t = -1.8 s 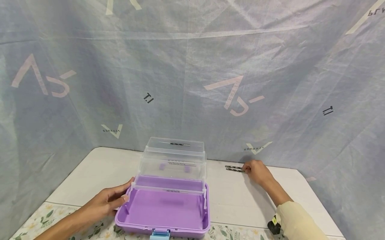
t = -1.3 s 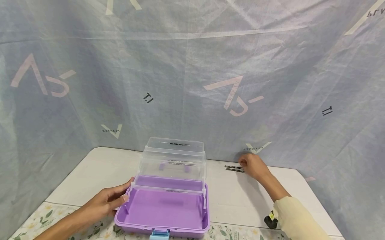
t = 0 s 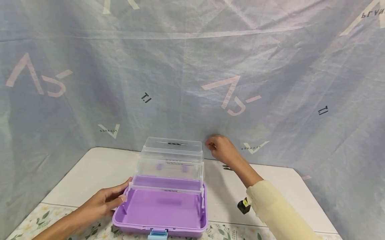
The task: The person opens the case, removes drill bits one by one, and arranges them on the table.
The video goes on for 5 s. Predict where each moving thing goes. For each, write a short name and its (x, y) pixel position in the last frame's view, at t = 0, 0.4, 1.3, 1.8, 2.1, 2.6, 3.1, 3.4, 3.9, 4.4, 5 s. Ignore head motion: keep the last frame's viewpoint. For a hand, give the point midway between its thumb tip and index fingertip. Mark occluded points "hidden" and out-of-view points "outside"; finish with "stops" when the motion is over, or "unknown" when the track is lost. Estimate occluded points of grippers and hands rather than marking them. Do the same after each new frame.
short black drill bit: (177, 144) (177, 144) (177, 144) (178, 145) (179, 145) (180, 146) (181, 142) (188, 138) (210, 142) (224, 151) (235, 166)
right hand: (211, 148) (201, 143) (186, 146) (186, 147) (186, 148) (187, 147) (190, 143) (197, 141) (217, 144) (231, 154) (243, 168)

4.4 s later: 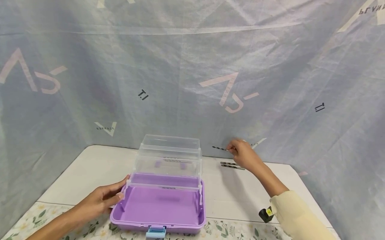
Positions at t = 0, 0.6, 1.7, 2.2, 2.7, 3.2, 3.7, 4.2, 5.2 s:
short black drill bit: (222, 149) (232, 164) (234, 170) stops
right hand: (229, 151) (240, 165) (239, 171) (240, 171) (235, 167) (222, 161) (209, 155) (198, 153) (187, 156)

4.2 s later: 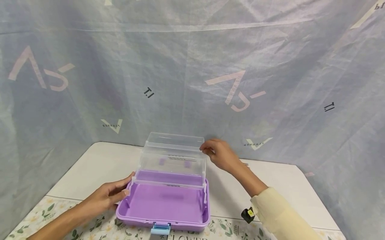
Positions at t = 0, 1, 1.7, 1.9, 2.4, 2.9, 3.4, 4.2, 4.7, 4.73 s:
silver drill bit: (182, 156) (182, 156) (183, 151) (183, 151) (183, 150) (193, 148) (207, 150) (234, 162) (239, 173) (239, 173)
right hand: (203, 152) (191, 155) (190, 154) (191, 153) (191, 152) (201, 150) (217, 153) (242, 164) (245, 175) (246, 175)

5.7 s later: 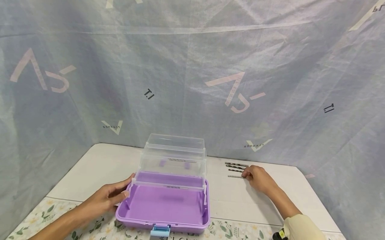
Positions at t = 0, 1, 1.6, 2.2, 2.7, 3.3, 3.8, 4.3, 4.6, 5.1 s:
silver drill bit: (183, 160) (183, 160) (183, 160) (183, 160) (182, 159) (183, 154) (183, 154) (185, 153) (189, 152) (199, 150)
right hand: (246, 178) (225, 166) (207, 155) (190, 160) (189, 159) (191, 155) (192, 154) (193, 152) (198, 152) (208, 152)

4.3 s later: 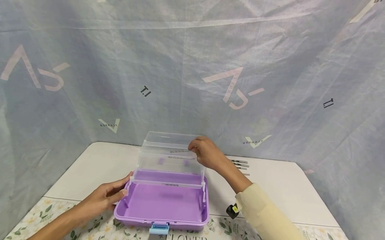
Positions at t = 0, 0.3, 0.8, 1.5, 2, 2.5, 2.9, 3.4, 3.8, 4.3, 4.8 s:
silver drill bit: (183, 151) (187, 149) (198, 147) (211, 150) (220, 154) (230, 160) (234, 166) (240, 174) (240, 178) stops
right hand: (192, 150) (196, 150) (207, 149) (220, 152) (230, 156) (239, 162) (243, 169) (248, 177) stops

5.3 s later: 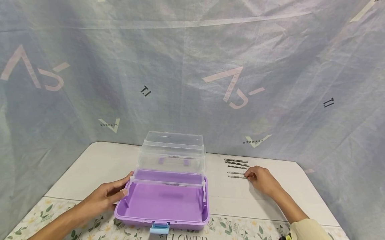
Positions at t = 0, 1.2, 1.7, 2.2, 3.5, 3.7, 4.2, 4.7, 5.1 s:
right hand: (247, 179) (230, 165) (215, 156) (198, 154) (191, 154) (190, 153) (189, 155) (189, 154) (191, 151)

